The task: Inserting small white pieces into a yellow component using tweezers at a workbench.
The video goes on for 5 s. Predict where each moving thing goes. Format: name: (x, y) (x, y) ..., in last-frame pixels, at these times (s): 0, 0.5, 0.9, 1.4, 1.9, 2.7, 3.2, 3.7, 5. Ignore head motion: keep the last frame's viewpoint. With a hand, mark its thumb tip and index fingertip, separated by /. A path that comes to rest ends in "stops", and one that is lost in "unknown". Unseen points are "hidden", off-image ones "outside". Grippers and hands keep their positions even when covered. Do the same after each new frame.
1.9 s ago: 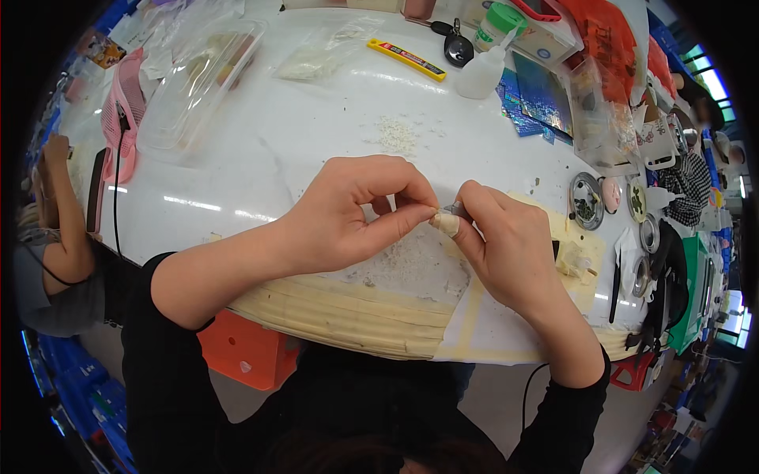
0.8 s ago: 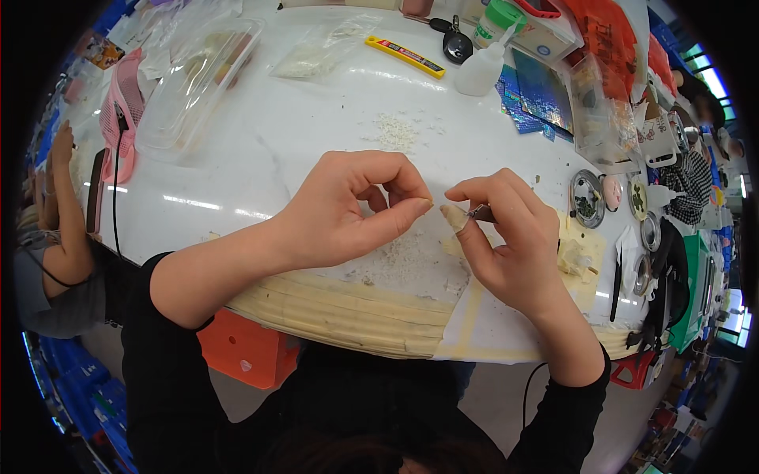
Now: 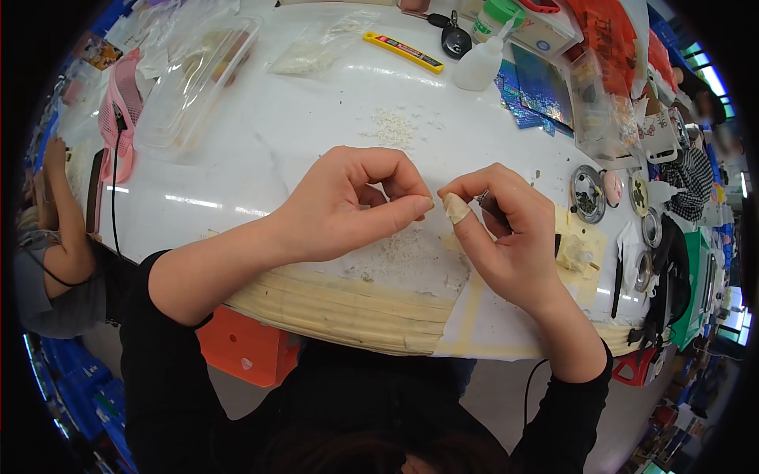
metal craft knife: (491, 206) (486, 208) (459, 204) (457, 205) (453, 208) (458, 204) (458, 205) (471, 215) hidden
tiny white piece: (433, 203) (429, 193) (434, 203) (435, 205) (432, 208) (436, 203) (435, 203) (433, 207) (423, 189)
left hand: (420, 210)/(417, 211) (420, 199)/(416, 199) (414, 205)/(426, 200) (412, 207)/(427, 199) (411, 203)/(426, 198) (411, 206)/(427, 201) (408, 208)/(425, 203) (408, 213)/(417, 210) (411, 193)/(410, 194)
right hand: (458, 215)/(455, 199) (448, 214)/(457, 194) (441, 213)/(469, 208) (441, 213)/(468, 209) (444, 217)/(465, 214) (442, 217)/(468, 212) (447, 216)/(465, 210) (452, 217)/(452, 206) unknown

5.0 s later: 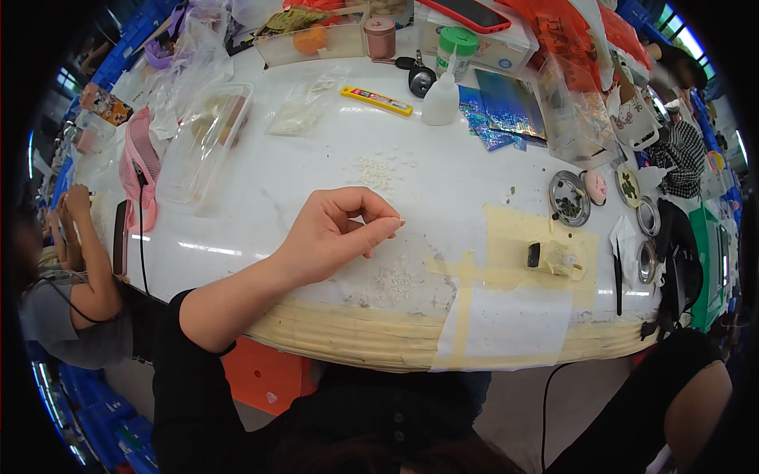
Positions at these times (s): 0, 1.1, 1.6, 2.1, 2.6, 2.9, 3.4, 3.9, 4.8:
metal craft knife: hidden hidden (486, 270) (467, 268) (465, 275) (465, 277) (465, 284) (471, 267) (458, 253)
tiny white piece: (403, 222) (416, 224) (431, 239) (421, 229) (412, 231) stops
left hand: (393, 226)/(393, 228) (406, 230)/(410, 234) (416, 246)/(426, 252) (406, 237)/(418, 236) (404, 239)/(413, 248) (402, 236)/(416, 240) (401, 240)/(413, 243) (400, 238)/(409, 242) (401, 245)/(412, 242)

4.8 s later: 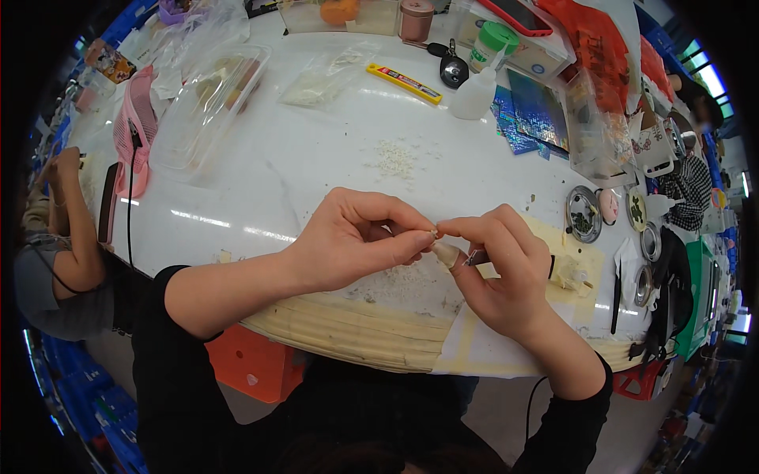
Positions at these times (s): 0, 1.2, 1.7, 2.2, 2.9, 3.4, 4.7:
metal craft knife: (478, 257) (456, 270) (468, 263) (468, 246) (456, 244) (456, 246) (450, 237)
tiny white piece: (435, 232) (432, 236) (433, 238) (431, 242) (432, 248) (433, 248) hidden
left hand: (420, 241)/(430, 239) (417, 244)/(427, 231) (415, 244)/(424, 234) (412, 245)/(420, 238) (408, 246)/(427, 240) (408, 246)/(428, 239) (354, 133)/(353, 139)
right hand: (449, 254)/(450, 231) (459, 253)/(449, 232) (461, 256)/(449, 239) (446, 260)/(451, 238) (437, 254)/(467, 247) (444, 257)/(466, 252) (432, 251)/(469, 245)

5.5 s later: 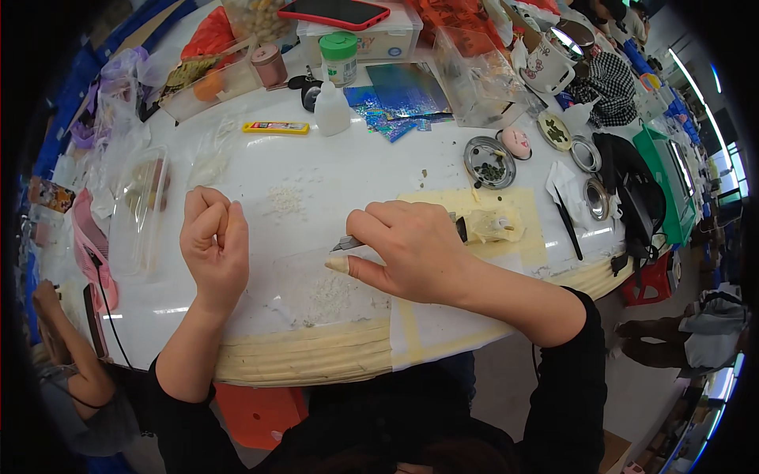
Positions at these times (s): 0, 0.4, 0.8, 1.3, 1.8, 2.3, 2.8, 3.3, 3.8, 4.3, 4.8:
metal craft knife: (351, 242) (367, 232) (378, 246) (386, 249) (369, 262) (342, 280) (336, 296) (345, 294) (358, 298) (362, 298) (369, 278)
tiny white piece: hidden hidden hidden hidden hidden (305, 229) hidden hidden hidden (328, 268) (330, 259)
left hand: (238, 208)/(220, 240) (266, 221)/(243, 257) (276, 207)/(285, 183) (291, 218)/(292, 198) (287, 212)/(296, 182) (297, 238)/(302, 219) (303, 267)/(308, 269) (306, 267)/(311, 265) (315, 273)/(321, 270) (320, 274)/(324, 268) (321, 269)/(324, 261)
right hand: (347, 263)/(367, 240) (366, 247)/(378, 231) (370, 253)/(374, 239) (382, 249)/(380, 243) (371, 266)/(349, 261) (348, 266)/(337, 261) (341, 265)/(323, 258) (346, 269)/(328, 261) (352, 274)/(339, 265) (352, 274)/(345, 265) (363, 269)/(343, 256)

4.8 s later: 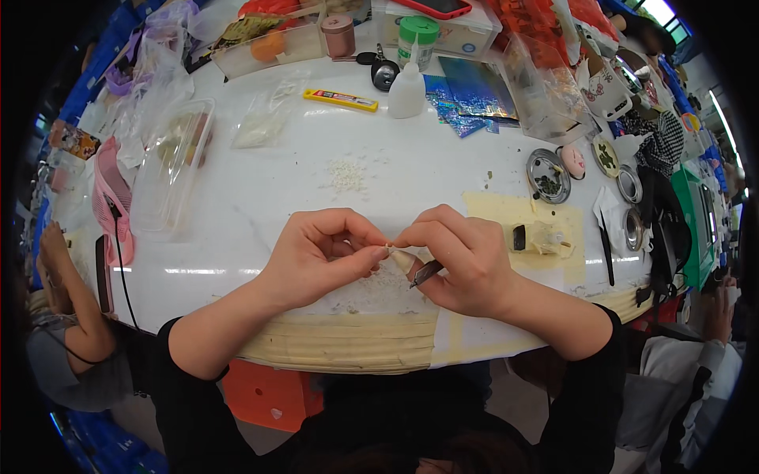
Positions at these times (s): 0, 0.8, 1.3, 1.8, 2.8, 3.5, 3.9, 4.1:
metal craft knife: (427, 271) (437, 270) (444, 265) (447, 255) (417, 246) stops
right hand: (419, 260)/(407, 245) (419, 263)/(410, 248) (420, 257)/(412, 241) (420, 260)/(409, 242) (401, 272)/(409, 247) (394, 264)/(425, 247) (398, 264)/(424, 248) (405, 262)/(422, 250)

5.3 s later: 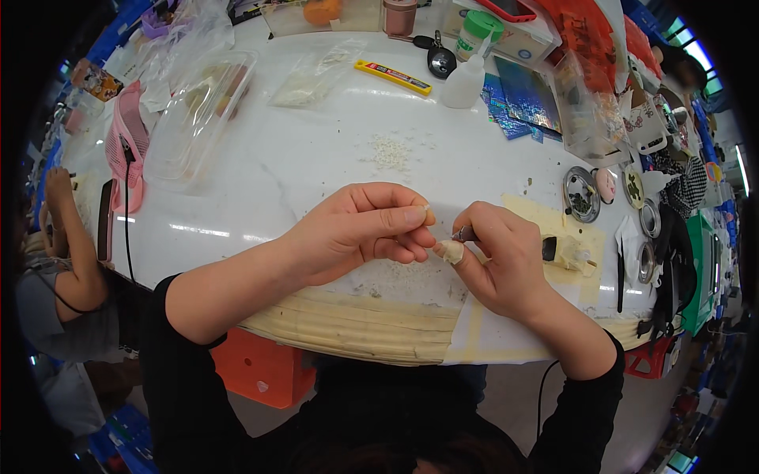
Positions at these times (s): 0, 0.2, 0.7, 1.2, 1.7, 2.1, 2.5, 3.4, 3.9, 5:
metal craft knife: (466, 233) (465, 233) (486, 237) (481, 252) (492, 250) (493, 251) (487, 249) (453, 232) (451, 235) (456, 231)
tiny white piece: (427, 207) (426, 207) (429, 219) (434, 230) (438, 233) (438, 232) (435, 229) (428, 237) (425, 244) (425, 230)
left hand: (411, 206)/(425, 218) (410, 204)/(426, 218) (418, 224)/(420, 228) (424, 235)/(427, 238) (426, 237)/(434, 238) (424, 237)/(429, 235) (423, 234)/(421, 237) (416, 247)/(410, 245) (410, 248)/(408, 247) (418, 228)/(412, 240)
right hand: (437, 250)/(462, 237) (437, 251)/(462, 238) (460, 241)/(452, 219) (460, 245)/(439, 225) (461, 251)/(446, 230) (461, 249)/(448, 230) (458, 251)/(446, 231) (442, 245)/(461, 235) (447, 248)/(464, 238) (440, 245)/(467, 235)

